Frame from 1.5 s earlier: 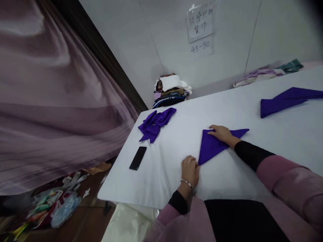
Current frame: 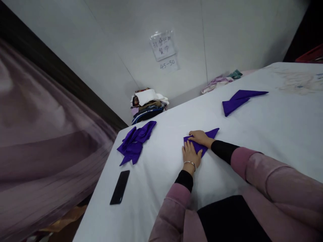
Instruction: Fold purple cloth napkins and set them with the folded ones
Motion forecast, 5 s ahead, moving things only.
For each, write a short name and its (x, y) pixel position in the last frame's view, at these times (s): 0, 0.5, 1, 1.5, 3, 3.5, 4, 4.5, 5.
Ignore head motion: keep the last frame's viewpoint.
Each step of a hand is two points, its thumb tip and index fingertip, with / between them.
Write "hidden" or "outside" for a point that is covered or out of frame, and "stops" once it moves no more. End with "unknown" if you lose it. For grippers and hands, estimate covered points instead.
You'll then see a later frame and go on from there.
left hand: (201, 149)/(194, 140) (201, 149)/(191, 142) (201, 149)/(191, 142) (200, 150)/(191, 142) (200, 150)/(192, 142) (203, 151)/(193, 141) (195, 167)/(188, 156) (223, 164)/(206, 149) (208, 175)/(193, 163)
right hand: (189, 138)/(190, 136) (202, 133)/(202, 128) (216, 130)/(213, 126) (195, 135)/(193, 128) (196, 138)/(193, 130) (191, 148)/(186, 140) stops

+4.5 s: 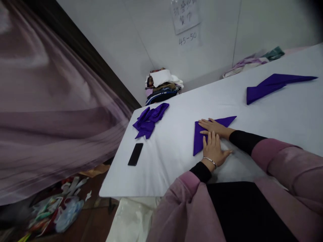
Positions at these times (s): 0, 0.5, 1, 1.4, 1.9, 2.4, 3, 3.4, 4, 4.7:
left hand: (231, 149)/(216, 134) (213, 158)/(200, 146) (218, 145)/(204, 133) (217, 144)/(204, 133) (215, 143)/(205, 132) (212, 129)/(203, 122) (213, 131)/(202, 124) (211, 131)/(202, 124) (200, 124)/(200, 125) (199, 133)/(193, 134)
right hand: (201, 133)/(198, 125) (200, 134)/(197, 124) (201, 132)/(196, 125) (200, 134)/(196, 125) (202, 136)/(198, 127) (204, 134)/(198, 125) (220, 121)/(218, 113) (210, 132)/(206, 123) (214, 129)/(209, 121) (213, 147)/(205, 136)

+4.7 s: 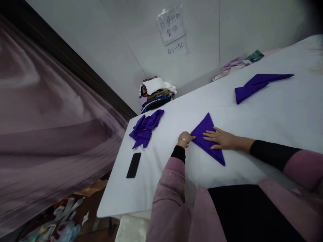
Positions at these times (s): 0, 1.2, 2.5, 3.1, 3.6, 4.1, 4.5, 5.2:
left hand: (196, 136)/(190, 137) (213, 133)/(207, 125) (214, 135)/(204, 128) (214, 135)/(207, 127) (213, 135)/(207, 127) (213, 136)/(207, 127) (212, 136)/(204, 129) (213, 137)/(204, 129)
right hand: (211, 149)/(202, 139) (234, 174)/(221, 160) (244, 151)/(243, 148) (243, 150)/(239, 150) (245, 153)/(240, 154) (250, 156)/(241, 155) (222, 146)/(215, 132) (224, 147)/(216, 131)

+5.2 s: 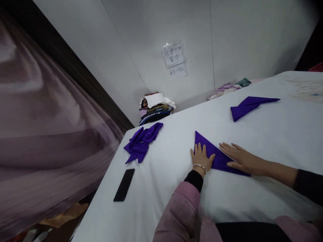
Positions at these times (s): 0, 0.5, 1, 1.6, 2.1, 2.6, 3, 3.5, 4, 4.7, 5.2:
purple cloth napkin: (212, 156) (214, 159) (213, 157) (211, 156) (211, 155) (212, 155) (211, 155) (208, 155) (210, 154) (210, 153) (219, 167)
left hand: (215, 154)/(205, 145) (215, 154)/(205, 145) (214, 154)/(204, 145) (213, 145)/(207, 139) (218, 147)/(211, 140) (218, 147)/(212, 140) (219, 148)/(212, 140) (201, 148)/(201, 144) (206, 169)/(208, 162) (228, 169)/(232, 166) (220, 169)/(223, 162)
right hand: (226, 165)/(217, 148) (194, 141)/(193, 134) (203, 140)/(201, 134) (215, 163)/(210, 148) (236, 182)/(227, 160) (255, 186)/(243, 165) (242, 186)/(230, 169) (240, 176)/(228, 169) (251, 179)/(234, 169) (248, 172)/(233, 165) (246, 183)/(238, 182)

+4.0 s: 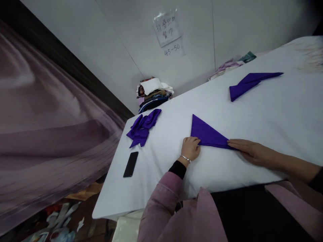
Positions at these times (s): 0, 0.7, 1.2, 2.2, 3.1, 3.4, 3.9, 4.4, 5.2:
purple cloth napkin: (204, 134) (205, 132) (212, 144) (209, 136) stops
left hand: (201, 147)/(203, 141) (221, 145)/(225, 143) (212, 145)/(216, 140) (199, 141)/(194, 133) (200, 141)/(194, 133) (197, 139)/(194, 134) (198, 142)/(195, 134) (196, 146)/(192, 140) (195, 149)/(195, 149)
right hand: (241, 152)/(226, 145) (239, 147)/(225, 141) (234, 155)/(228, 155) (206, 124)/(205, 121) stops

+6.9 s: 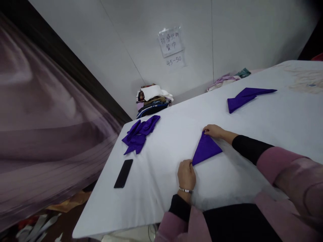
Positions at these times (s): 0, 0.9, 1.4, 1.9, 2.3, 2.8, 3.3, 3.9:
purple cloth napkin: (206, 149) (202, 150) (201, 151) (199, 151) (200, 151) (199, 152) (203, 152) (203, 153)
left hand: (189, 165)/(193, 162) (226, 162)/(217, 147) (225, 163)/(216, 146) (227, 163)/(214, 147) (228, 165)/(213, 148) (229, 165)/(214, 147) (190, 159)/(187, 154) (185, 157)/(185, 159)
right hand: (205, 133)/(203, 131) (209, 135)/(208, 137) (208, 131)/(206, 129) (198, 150)/(190, 142) (195, 143)/(189, 136) (196, 136)/(190, 131) (195, 141)/(191, 135) (195, 146)/(190, 138)

